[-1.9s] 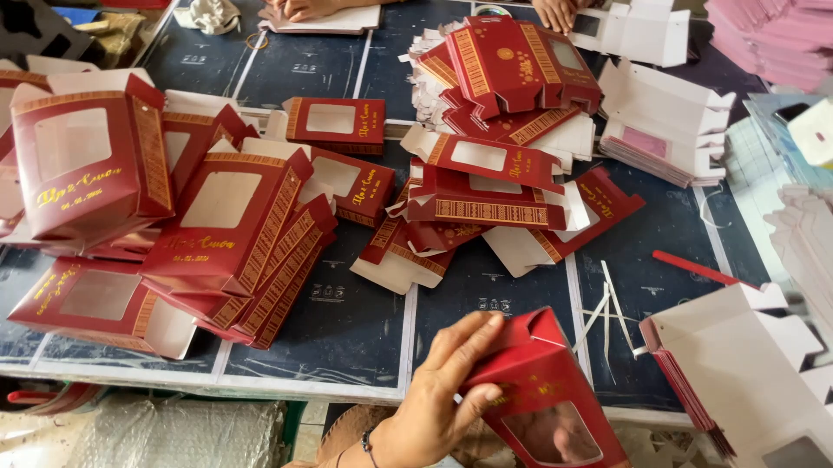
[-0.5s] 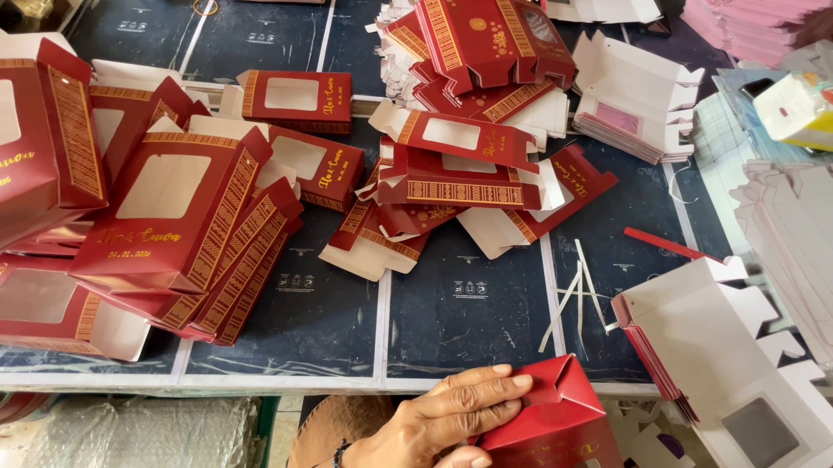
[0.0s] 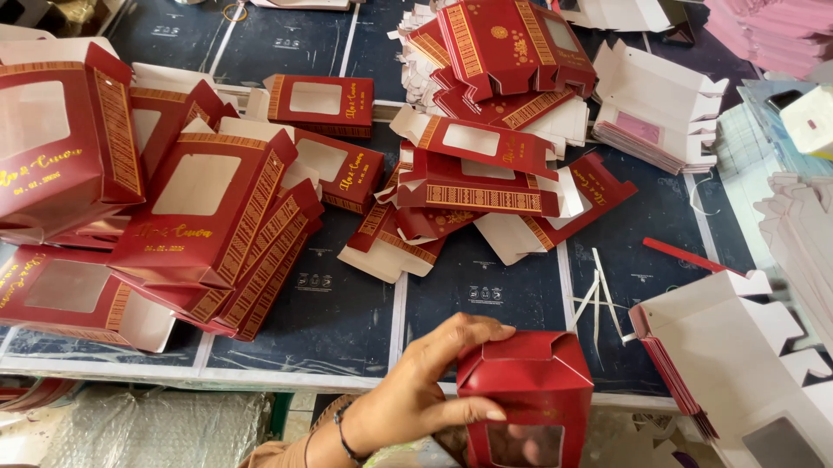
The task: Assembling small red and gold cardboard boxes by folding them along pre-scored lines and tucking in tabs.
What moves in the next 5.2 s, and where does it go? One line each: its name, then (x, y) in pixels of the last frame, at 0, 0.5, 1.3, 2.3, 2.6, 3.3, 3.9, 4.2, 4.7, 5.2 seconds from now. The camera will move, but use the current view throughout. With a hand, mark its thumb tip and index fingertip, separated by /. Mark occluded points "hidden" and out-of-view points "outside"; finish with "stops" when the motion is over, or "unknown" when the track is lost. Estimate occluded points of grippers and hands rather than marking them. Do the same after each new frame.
red and gold window box: (526, 400) (496, 351) (511, 368) (511, 388) (507, 385) (500, 379) (492, 374) (494, 374) (499, 375) (488, 361)
left hand: (498, 414)/(509, 331) (463, 342)/(510, 311) (493, 375)/(520, 342) (497, 392)/(511, 353) (485, 378)/(504, 350) (490, 411)/(491, 319) (509, 447)/(491, 349) (506, 450)/(494, 346) (511, 448)/(492, 338) (510, 432)/(512, 318)

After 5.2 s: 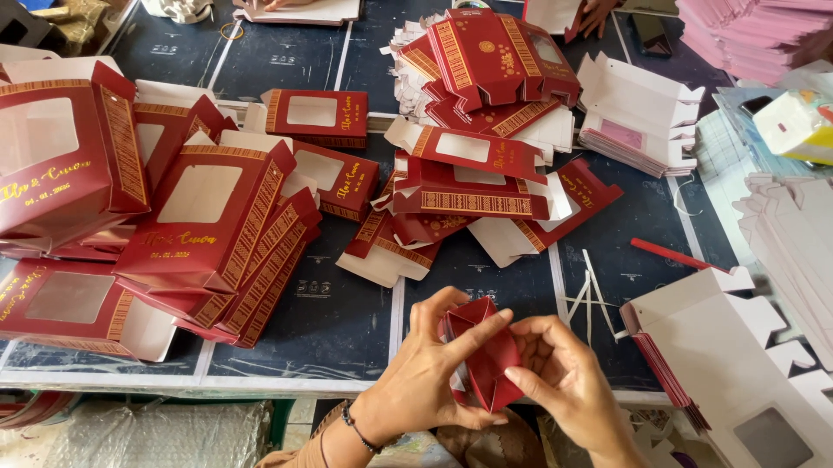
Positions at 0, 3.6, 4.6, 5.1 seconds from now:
red and gold window box: (484, 356) (514, 443) (507, 456) (511, 385)
left hand: (507, 423)/(506, 314) (495, 436)/(525, 399) (487, 431)/(515, 419) (468, 408)/(475, 307)

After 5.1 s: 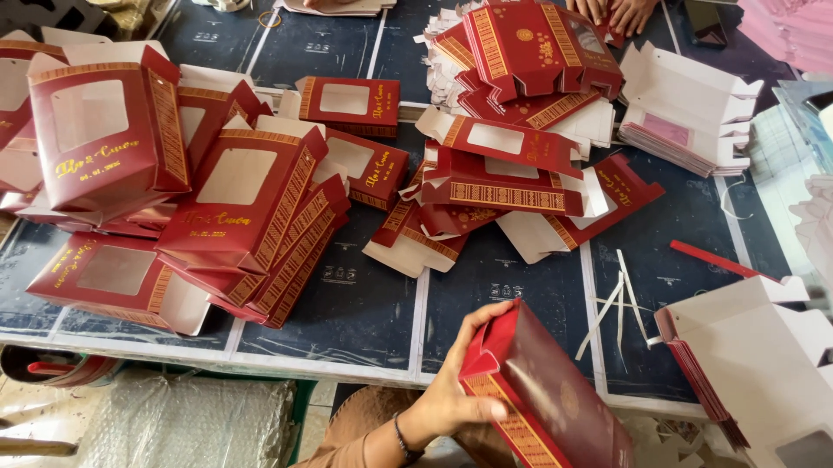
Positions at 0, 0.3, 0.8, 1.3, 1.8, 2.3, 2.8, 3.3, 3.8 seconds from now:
red and gold window box: (544, 390) (501, 351) (518, 331) (517, 332) (522, 347) (513, 360) (501, 359) (499, 362) (509, 369)
left hand: (500, 411)/(508, 307) (485, 387)/(477, 280) (522, 397)/(540, 268) (509, 391)/(546, 270) (502, 399)/(569, 290) (487, 416)/(564, 305) (481, 416)/(549, 294) (460, 400)/(538, 311) (433, 313)/(478, 279)

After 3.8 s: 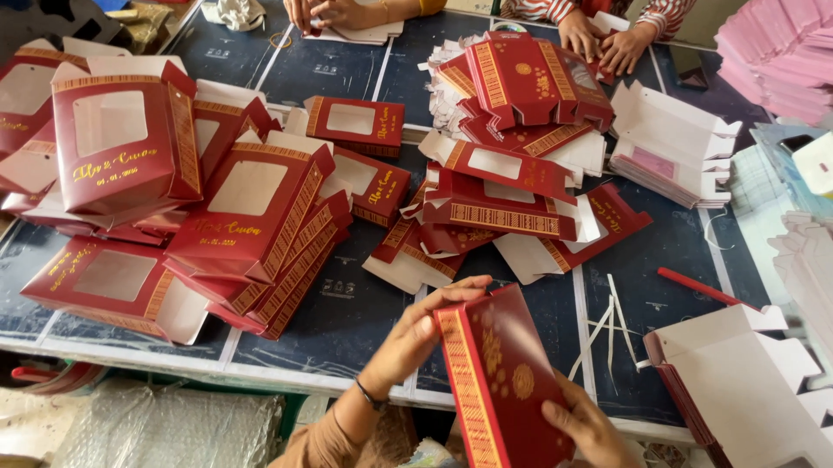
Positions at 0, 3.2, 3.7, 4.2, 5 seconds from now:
red and gold window box: (505, 383) (481, 326) (473, 328) stops
red and gold window box: (117, 286) (106, 286) (114, 279) (107, 288) (102, 296)
left hand: (437, 323)/(479, 293) (157, 352)/(155, 253) (163, 336)/(178, 240) (168, 325)/(171, 253) (157, 344)/(171, 264)
right hand: (543, 397)/(524, 362) (516, 346)/(506, 334) (505, 348)/(498, 336) (508, 349)/(492, 347) (504, 350)/(489, 343)

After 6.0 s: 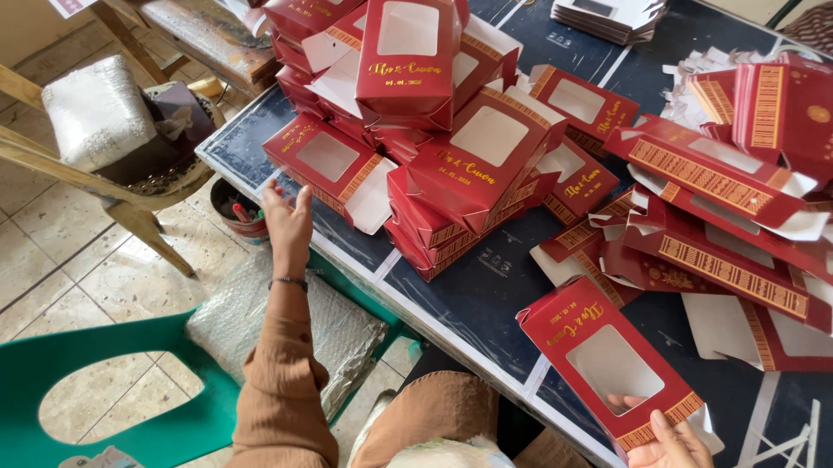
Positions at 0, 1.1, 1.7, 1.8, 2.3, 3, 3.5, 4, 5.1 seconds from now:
red and gold window box: (612, 365) (615, 400) (626, 414) (625, 417) (614, 417) (512, 347) (549, 366) (510, 361) (272, 134)
left hand: (305, 185)/(281, 177) outside/(598, 320) outside/(635, 348) outside/(641, 355) outside/(635, 353) (413, 369)/(430, 236) (472, 381)/(490, 266) (395, 377)/(420, 252) (255, 154)/(231, 153)
right hand: (660, 412)/(636, 397) (669, 406)/(650, 388) (659, 406)/(636, 385) (659, 406)/(634, 386) (659, 407)/(642, 390) (719, 448)/(686, 407) (672, 424)/(650, 380) (686, 411)/(658, 382) (660, 418)/(653, 404)

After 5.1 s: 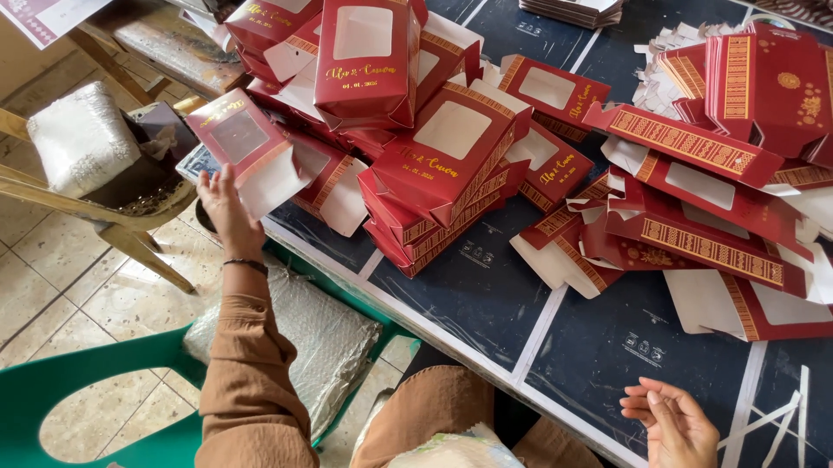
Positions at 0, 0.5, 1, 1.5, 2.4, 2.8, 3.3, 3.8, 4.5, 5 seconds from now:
red and gold window box: (245, 146) (277, 136) (277, 143) stops
flat red and gold window box: (565, 251) (565, 251) (565, 251) (558, 242) (669, 415) (600, 423) (584, 433) (618, 437) (632, 442) (633, 446)
left hand: (229, 167)/(208, 168) (272, 166)/(248, 156) (387, 257)/(385, 237) (619, 287)/(621, 265) (554, 362)/(556, 381) (517, 371)/(557, 359) (559, 403)/(576, 404) outside outside/(690, 392) outside/(678, 352)
right hand: (648, 395)/(641, 382) (652, 393)/(641, 380) (652, 395)/(639, 384) (659, 399)/(646, 386) (765, 452)/(705, 395) outside/(702, 429) outside/(761, 460) (591, 467)/(694, 461) outside/(762, 416) outside/(725, 379)

